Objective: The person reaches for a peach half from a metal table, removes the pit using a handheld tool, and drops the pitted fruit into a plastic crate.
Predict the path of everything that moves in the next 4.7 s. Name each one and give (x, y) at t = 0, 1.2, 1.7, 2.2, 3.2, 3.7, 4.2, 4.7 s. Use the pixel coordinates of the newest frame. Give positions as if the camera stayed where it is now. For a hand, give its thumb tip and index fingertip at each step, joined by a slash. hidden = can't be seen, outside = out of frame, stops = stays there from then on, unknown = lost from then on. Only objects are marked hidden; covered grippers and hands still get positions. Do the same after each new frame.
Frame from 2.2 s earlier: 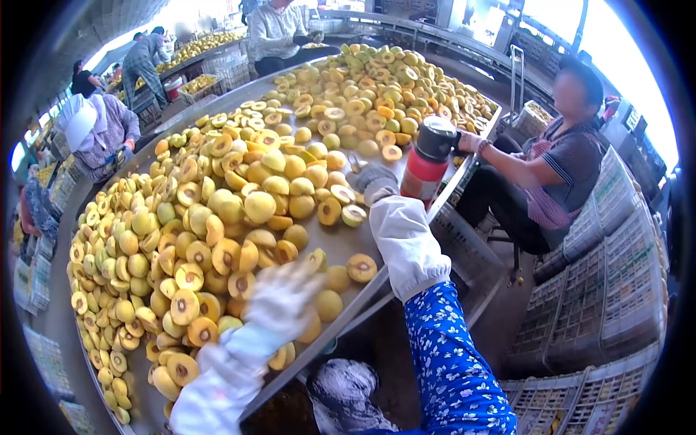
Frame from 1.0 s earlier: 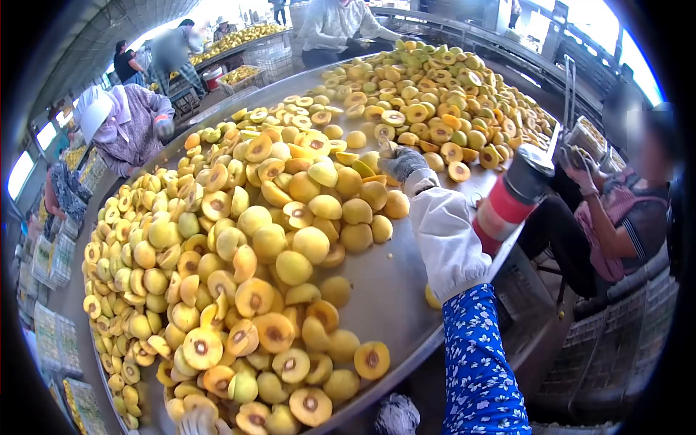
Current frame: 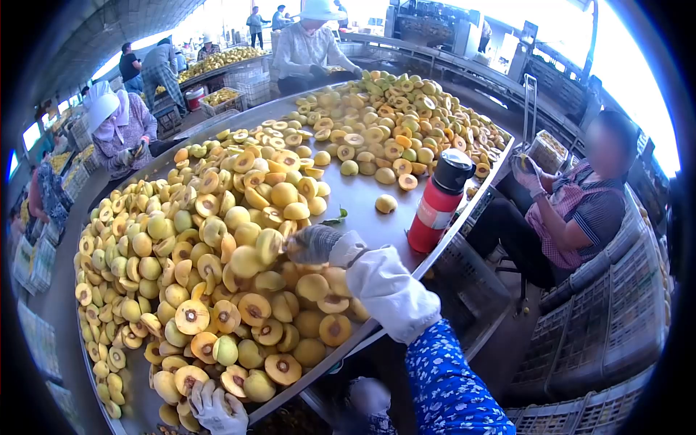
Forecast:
wooden-handled pitting tool: (289, 246) (302, 156) (311, 181) (238, 193) (218, 304) (286, 242) (322, 212) (270, 278)
yellow peach half: hidden hidden hidden hidden (167, 424) (180, 424) (192, 423) (175, 428)
heap of peach halves: (217, 261) (249, 245) (251, 246) (218, 263) (203, 274) (234, 254) (210, 269) (160, 301)
left hand: (227, 397)/(222, 394) (296, 149)/(292, 132) (296, 187)/(299, 175) (219, 236)/(215, 207) (163, 432)/(163, 417) unknown
right hand: (296, 250)/(296, 245) (299, 160)/(298, 157) (303, 185)/(298, 184) (236, 207)/(234, 196) (221, 319)/(210, 312) unknown

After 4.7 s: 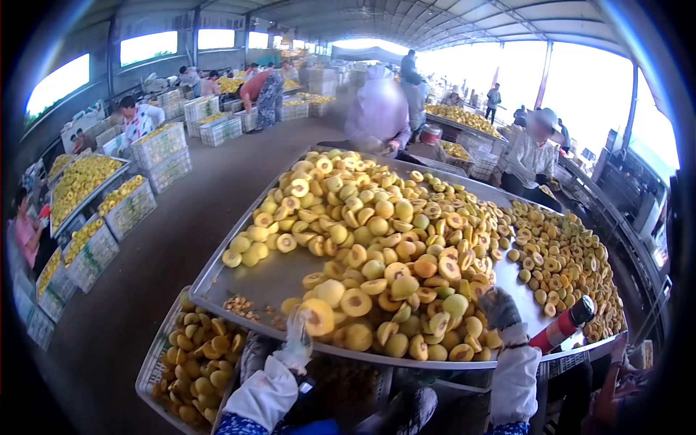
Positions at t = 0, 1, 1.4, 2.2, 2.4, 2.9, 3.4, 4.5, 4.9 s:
wooden-handled pitting tool: (480, 291) (329, 388) (332, 385) (321, 372) (323, 373) (325, 379) (335, 391) (329, 394) (325, 399)
yellow peach half: (315, 316) (286, 351) (297, 351) (311, 361) (312, 364) (316, 371) (319, 391) (331, 378) (297, 357)
left hand: (304, 311)/(310, 307) (260, 336)/(290, 341) (273, 334)/(301, 338) (303, 353)/(307, 347) (311, 359)/(308, 351) (309, 363)/(311, 360) (332, 371)/(327, 381) (331, 370)/(336, 366) (279, 341)/(291, 342)
right hand: (481, 303)/(482, 302) (326, 398)/(334, 396) (331, 395)/(337, 392) (317, 380)/(331, 378) (317, 382)/(330, 381) (331, 388)/(332, 387) (331, 403)/(337, 396) (330, 393)/(324, 407) (323, 399)/(318, 406)

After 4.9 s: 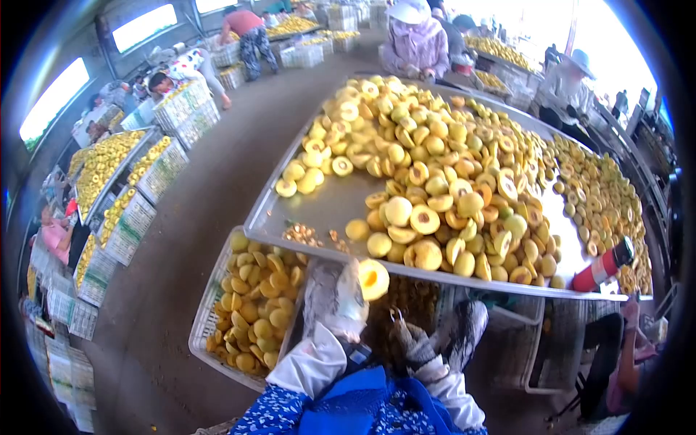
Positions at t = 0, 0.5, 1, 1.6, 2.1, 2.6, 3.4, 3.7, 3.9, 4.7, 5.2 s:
wooden-handled pitting tool: (399, 324) (397, 306) (378, 309) (374, 334) (399, 331) (428, 309) (393, 300) (392, 301) (393, 304) (399, 327) (375, 346)
yellow peach half: (371, 279) (376, 284) (376, 293) hidden hidden hidden hidden hidden hidden hidden hidden
yellow peach half: (397, 211) (397, 211) (397, 211) (397, 211) (397, 210) (358, 222) (381, 290) (380, 295) (381, 298) (379, 324) (362, 340)
left hand: (353, 264)/(364, 264) (377, 282)/(372, 267) (367, 280)/(374, 277) (239, 327)/(231, 324) (391, 222)/(399, 189) (364, 213)/(378, 212) (369, 271)/(384, 273) (373, 280)/(382, 280) (376, 283)/(383, 282) (390, 325)/(397, 310) (364, 351)/(383, 328)
right hand: (398, 325)/(392, 333) (397, 320)/(401, 315) (379, 316)/(391, 316) (375, 339)/(378, 331) (400, 340)/(403, 338) (428, 319)/(431, 321) (392, 306)/(404, 306) (391, 310)/(404, 312) (392, 312)/(406, 314) (398, 333)/(409, 328) (373, 354)/(383, 352)

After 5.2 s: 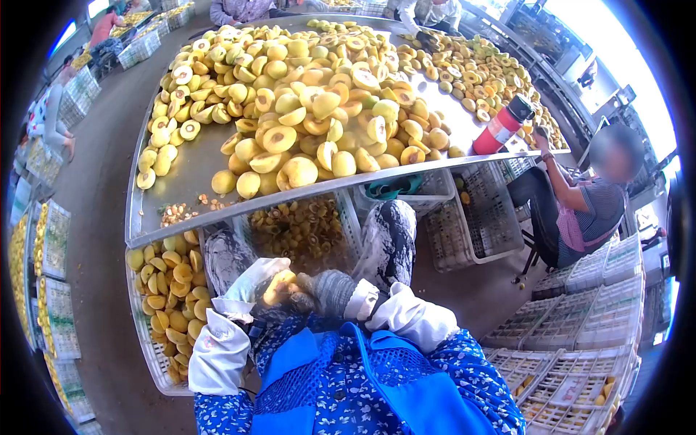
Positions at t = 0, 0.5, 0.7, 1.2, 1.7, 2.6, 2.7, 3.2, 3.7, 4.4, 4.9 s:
wooden-handled pitting tool: (293, 287) (299, 283) (300, 285) (305, 290) (291, 270) (285, 269) (284, 268) (297, 276) (297, 270) (334, 254) (280, 266)
yellow peach half: (280, 288) (284, 284) (284, 287) (292, 286) (283, 258) (276, 252) (275, 253) (289, 260) (284, 257) (320, 244) (274, 255)
left hand: (281, 297)/(285, 264) (283, 309)/(287, 260) (283, 292)/(286, 265) (295, 290)/(294, 268) (269, 246)/(276, 248) (257, 235)/(264, 242) (258, 238)/(263, 243) (278, 247)/(278, 249) (282, 242)/(281, 242) (337, 247)/(329, 236) (274, 249)/(289, 244)
right hand: (294, 296)/(305, 289) (298, 292)/(304, 284) (297, 293)/(305, 285) (304, 297)/(310, 288) (294, 280)/(297, 274) (283, 282)/(288, 271) (282, 280)/(287, 274) (295, 290)/(295, 285) (298, 272)/(293, 283) (329, 262)/(325, 273) (468, 231)/(477, 227)

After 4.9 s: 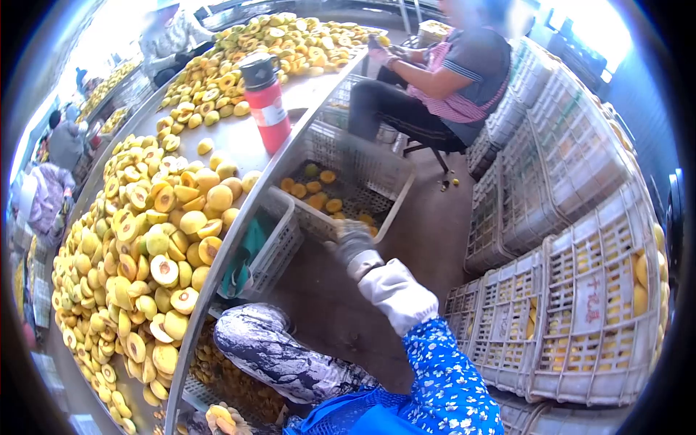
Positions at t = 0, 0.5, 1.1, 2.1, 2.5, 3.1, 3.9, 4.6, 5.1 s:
wooden-handled pitting tool: (226, 425) (232, 429) (233, 423) (230, 432) (233, 434) (224, 428) (224, 414) (241, 411) (233, 427)
yellow peach half: (219, 418) (222, 420) (221, 414) (216, 424) (218, 425) (198, 419) (207, 416) (203, 424) (214, 418)
small white crate with green cloth: (261, 246) (261, 246) (261, 246) (264, 249) (260, 258) (243, 272) stops
left hand: (209, 421)/(217, 404) (235, 416)/(218, 412) (238, 411)/(216, 408) (208, 422)/(213, 418) (209, 426)/(214, 418) (194, 422)/(194, 410) (195, 421)/(195, 410) (196, 414)/(197, 412) (196, 418)/(203, 409)
right hand: (329, 241)/(337, 225) (358, 234)/(357, 230) (281, 260)/(273, 243) (247, 243)/(248, 237) (254, 245)/(254, 238) (259, 256)/(252, 248) (245, 424)/(232, 412) (243, 419)/(240, 420) outside

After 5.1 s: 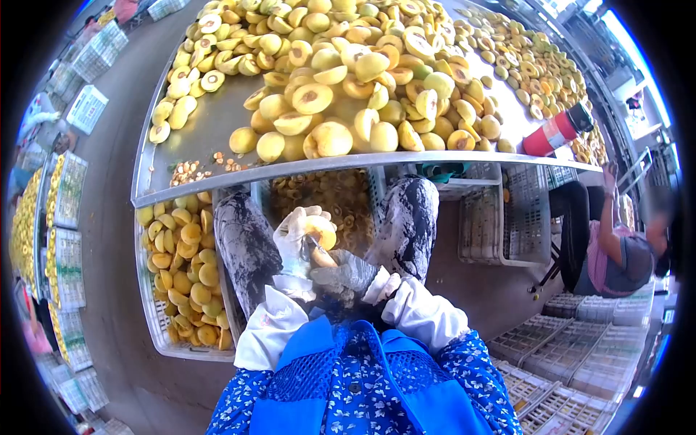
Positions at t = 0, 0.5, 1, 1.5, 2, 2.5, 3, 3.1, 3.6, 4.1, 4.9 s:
wooden-handled pitting tool: (322, 257) (311, 236) (320, 252) (281, 242) (310, 207) (298, 212) (296, 220) (299, 222) (303, 225) (296, 235) (278, 241)
yellow peach half: (320, 232) (251, 233) hidden hidden hidden hidden hidden hidden hidden hidden hidden
yellow peach half: (244, 140) (244, 140) (244, 140) (243, 140) (225, 150) (281, 208) (285, 211) (288, 212) (294, 219) (286, 224) (209, 267)
left hand: (302, 211)/(315, 213) (221, 223)/(236, 218) (221, 333)/(206, 327) (211, 151)/(199, 125) (201, 136)/(223, 126) (253, 183)/(284, 184) (262, 193)/(283, 193) (266, 193)/(286, 194) (286, 192)/(300, 192) (268, 202)/(285, 200) (208, 260)/(201, 251)
right hand: (312, 272)/(313, 274) (305, 250)/(306, 250) (324, 257)/(328, 254) (277, 252)/(275, 250) (312, 219)/(308, 215) (300, 223)/(311, 220) (299, 231)/(301, 223) (304, 230)/(308, 225) (303, 222)/(296, 231) (310, 250)/(304, 268) (268, 250)/(277, 245)

